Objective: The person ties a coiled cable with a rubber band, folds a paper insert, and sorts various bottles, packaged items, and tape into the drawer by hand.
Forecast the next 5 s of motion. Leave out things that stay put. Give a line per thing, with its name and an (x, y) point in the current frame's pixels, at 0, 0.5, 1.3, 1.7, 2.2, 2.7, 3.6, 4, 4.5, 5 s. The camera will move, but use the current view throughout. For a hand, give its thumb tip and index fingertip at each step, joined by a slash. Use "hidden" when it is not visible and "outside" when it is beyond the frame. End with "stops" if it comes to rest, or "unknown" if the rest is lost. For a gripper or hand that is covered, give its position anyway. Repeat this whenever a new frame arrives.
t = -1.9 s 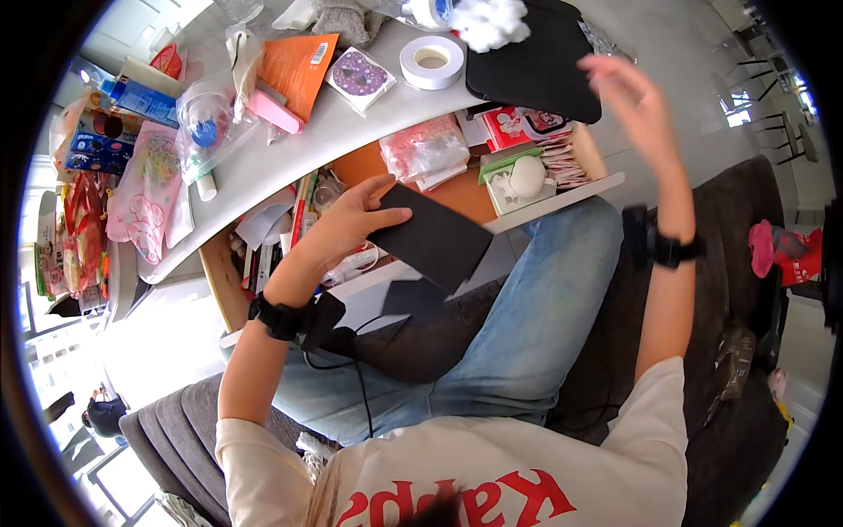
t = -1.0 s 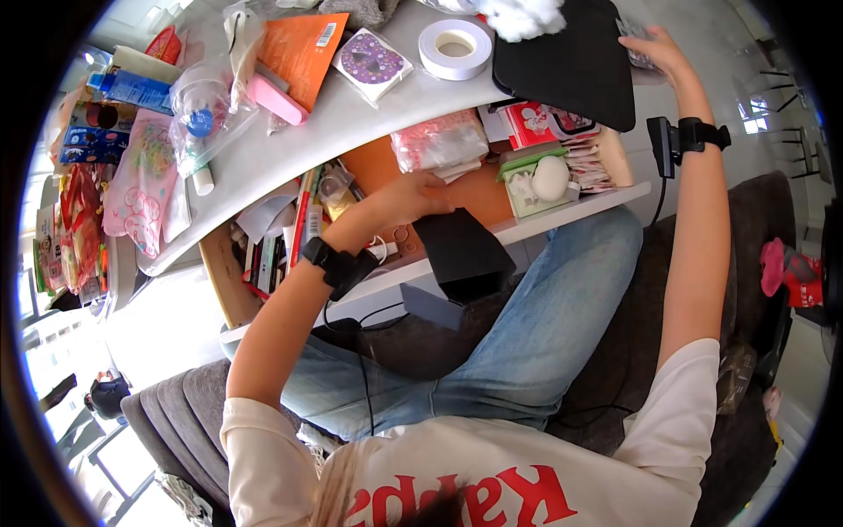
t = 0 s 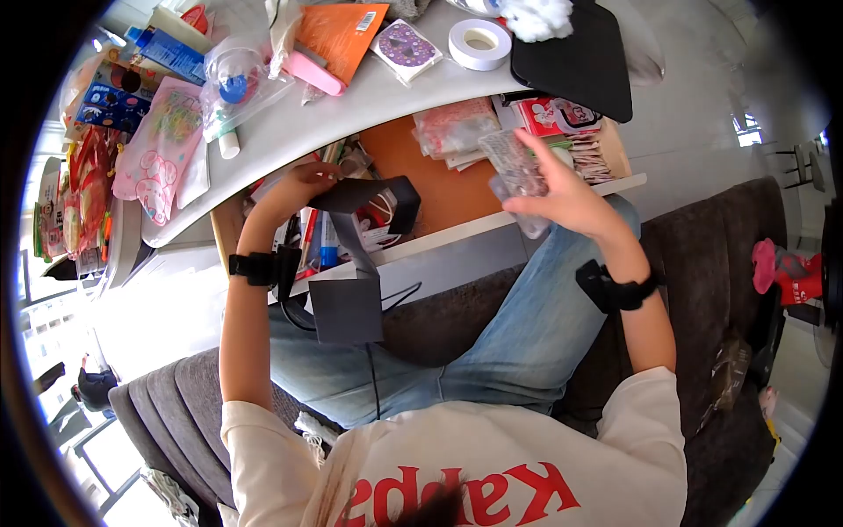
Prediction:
black folded paper insert: (358, 235) (388, 250) (370, 237) (369, 234) (371, 236) (370, 235) (380, 231) (386, 234) (385, 242) (378, 235)
clear labeled packet of pills: (516, 180) (426, 206) (375, 144) (443, 136) (438, 130) (432, 130) (457, 130) (475, 126) (465, 116) (475, 127)
left hand: (331, 184)/(339, 172) (323, 194)/(335, 172) (285, 215)/(286, 186) (294, 220)/(295, 187) (297, 219)/(299, 187) (299, 219)/(303, 186) (311, 225)/(316, 194) (319, 234)/(324, 206) (317, 243)/(322, 219) (361, 176)/(375, 159)
right hand: (509, 206)/(513, 133) (431, 209)/(427, 177) (394, 161)/(374, 151) (476, 168)/(441, 147) (454, 141)/(428, 117) (464, 143)/(424, 126) (488, 146)/(449, 108) (494, 125)/(490, 103) (430, 130)/(474, 92) (466, 196)/(469, 194)

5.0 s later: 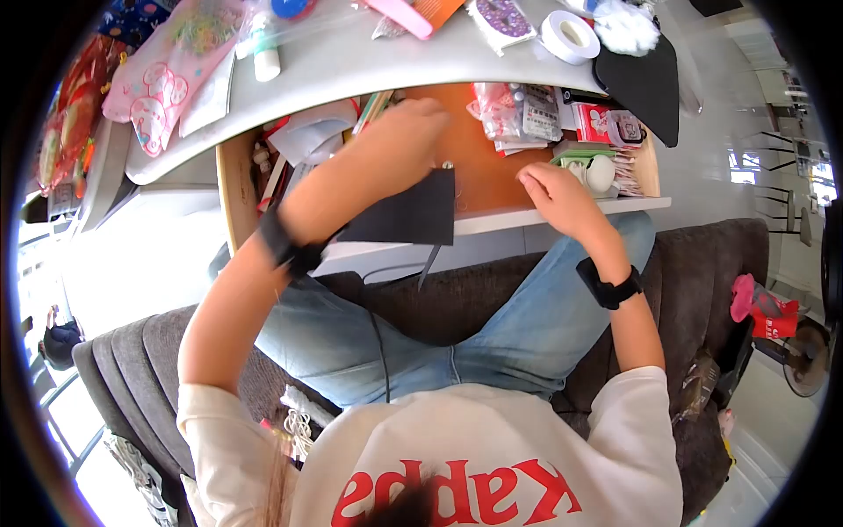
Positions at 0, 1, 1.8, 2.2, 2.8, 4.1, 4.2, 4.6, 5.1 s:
black folded paper insert: (411, 213) (411, 213) (411, 213) (411, 213) (419, 211) (682, 72) (677, 66) (678, 72) (673, 44)
white tape roll: (569, 36) (569, 36) (569, 36) (569, 36) (569, 36) (569, 36) (569, 36) (606, 94) (539, 177)
left hand: (431, 135)/(448, 121) (481, 93)/(481, 99) (497, 83)/(498, 90) (478, 92)/(475, 91) (396, 252)/(407, 205) (588, 107)/(605, 66) (582, 79)/(599, 47) (594, 123)/(607, 96) (527, 198)/(541, 180)
right hand: (526, 181)/(525, 180) (505, 175)/(512, 143) (514, 170)/(531, 156) (529, 162)/(532, 173) (433, 247)/(412, 202) (711, 100)/(712, 103) (700, 94)/(703, 94) (704, 95)/(697, 85) (696, 65)/(693, 60)

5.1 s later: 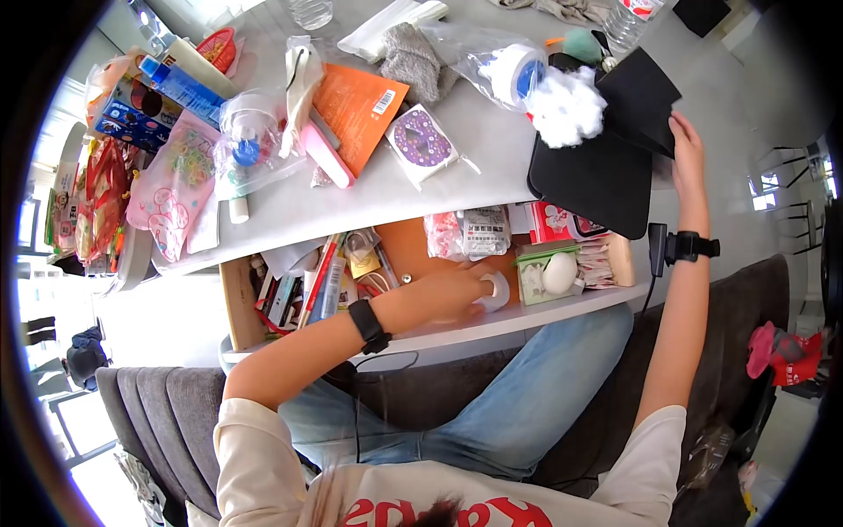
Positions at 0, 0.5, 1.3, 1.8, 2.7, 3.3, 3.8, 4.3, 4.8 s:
black folded paper insert: (639, 101) (645, 120) stops
purple patterned patch packet: (421, 141) (421, 141) (421, 141) (421, 141) (427, 365) (424, 375) (429, 384) stops
left hand: (474, 313)/(489, 294) (425, 221)/(470, 181) (430, 191)/(457, 170) (423, 292)/(426, 276) (397, 369)/(415, 350) (407, 377)/(417, 356) (409, 390)/(417, 364) (396, 367)/(413, 355) (409, 376)/(423, 354)
right hand: (672, 117)/(670, 110) (708, 151)/(695, 142) (481, 223)/(484, 202) (474, 288)/(471, 267) (482, 378)/(495, 377) (456, 402)/(457, 376) (459, 394)/(448, 381) (464, 389)/(449, 383) (461, 382)/(444, 373)

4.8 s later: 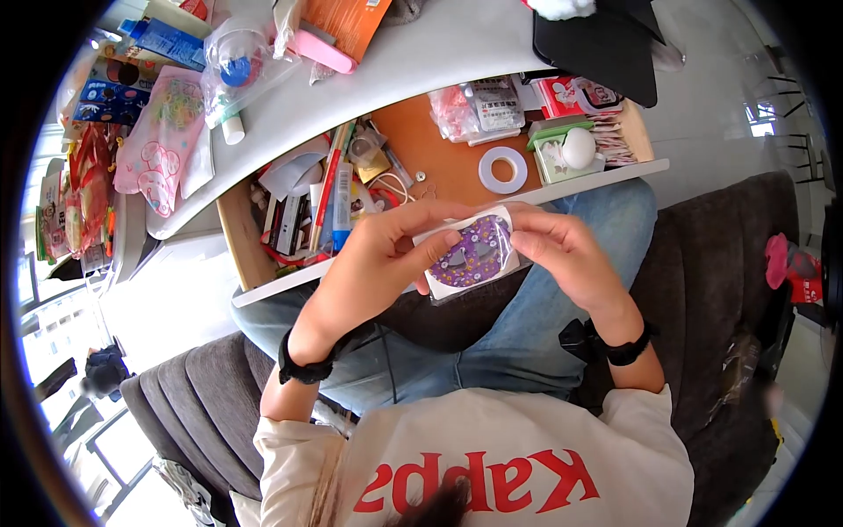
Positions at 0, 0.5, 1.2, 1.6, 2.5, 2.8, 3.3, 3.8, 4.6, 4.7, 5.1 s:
purple patterned patch packet: (469, 253) (472, 251) (478, 245) (479, 248) (463, 241) (467, 237) (472, 261) (479, 267) (482, 286) stops
left hand: (449, 240)/(460, 217) (451, 247)/(459, 217) (455, 256)/(459, 219) (459, 242)/(467, 218) (469, 224)/(466, 217) (462, 217)/(468, 199) (462, 216)/(467, 206) (455, 230)/(461, 224) (456, 256)/(459, 246) stops
right hand: (511, 238)/(488, 234) (518, 238)/(512, 232) (517, 228)/(505, 221) (518, 226)/(507, 223) (503, 232)/(494, 221) (494, 226)/(492, 206) (503, 221)/(512, 194) (509, 225)/(509, 211) (481, 268)/(467, 249) stops

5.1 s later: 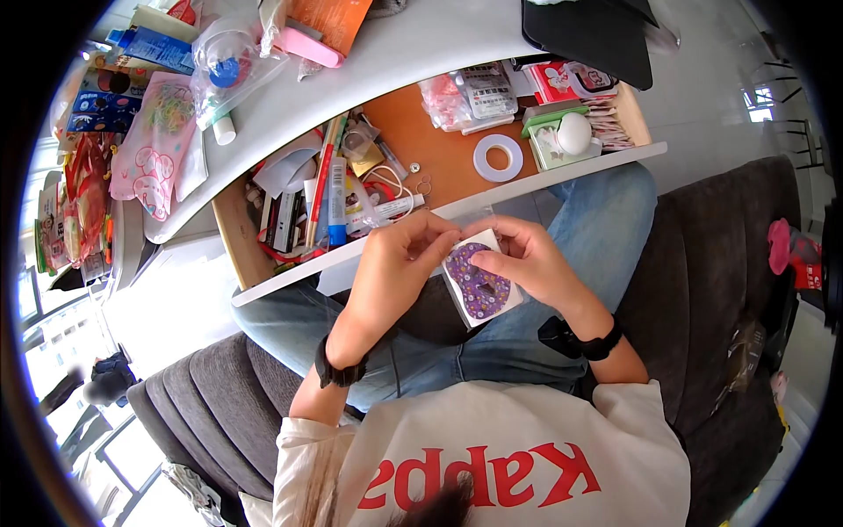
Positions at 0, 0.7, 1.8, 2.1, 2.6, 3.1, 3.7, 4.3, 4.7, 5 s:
purple patterned patch packet: (478, 278) (487, 283) (469, 288) (467, 287) (469, 267) (487, 248) (465, 259) (470, 266) (490, 264) (483, 212)
left hand: (451, 239)/(452, 235) (452, 266)/(460, 243) (441, 250)/(430, 256) (443, 253)/(434, 249) (449, 256)/(439, 236) (448, 273)/(451, 260) (466, 274)/(462, 251) (436, 279)/(449, 261) (461, 270)/(468, 249) (476, 226)/(470, 218)
right hand: (476, 258)/(461, 237) (478, 257)/(473, 241) (464, 261)/(461, 261) (465, 260)/(461, 258) (458, 235)/(457, 237) (484, 210)/(476, 215) (490, 253)/(483, 247) (512, 305)/(527, 304) (522, 265)/(517, 252) (518, 214)/(518, 203)

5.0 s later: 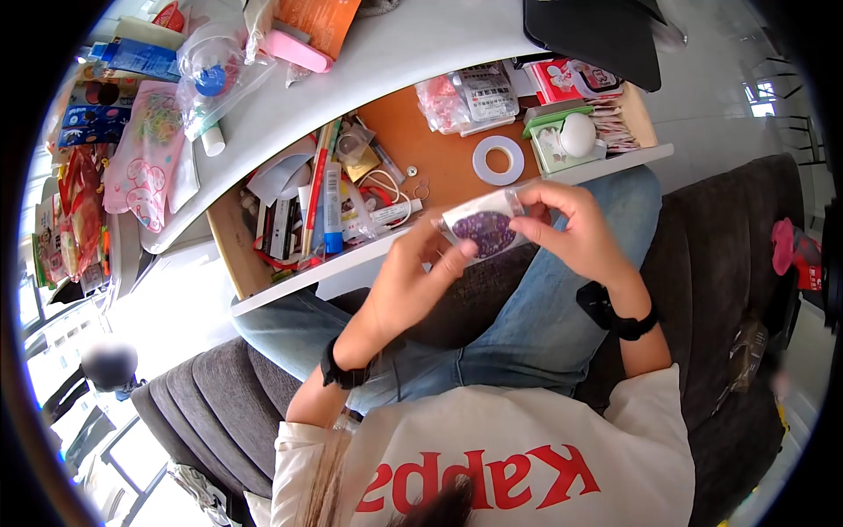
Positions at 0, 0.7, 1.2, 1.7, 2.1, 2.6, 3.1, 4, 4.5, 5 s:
white tape roll: (498, 159) (498, 159) (498, 159) (498, 159) (498, 159) (498, 159) (498, 159) (498, 159) (498, 159) (512, 150)
purple patterned patch packet: (482, 225) (478, 205) (478, 222) (506, 185) (505, 148) (505, 154) (506, 154) (503, 153) (504, 161) (592, 106)
left hand: (473, 242)/(468, 232) (437, 191)/(444, 185) (456, 188)/(446, 206) (415, 174)/(429, 186) (436, 169)/(439, 168) (480, 157)/(475, 160) (489, 159)/(474, 177) (499, 159)/(486, 175) (492, 178)/(489, 156) (496, 185)/(507, 165)
right hand: (518, 227)/(519, 215) (515, 206)/(491, 175) (512, 222)/(490, 195) (541, 193)/(529, 163) (529, 142)/(528, 123) (531, 136)/(527, 121) (550, 149)/(534, 140) (523, 159)/(517, 149) (522, 161)/(514, 145) (607, 119)/(612, 104)

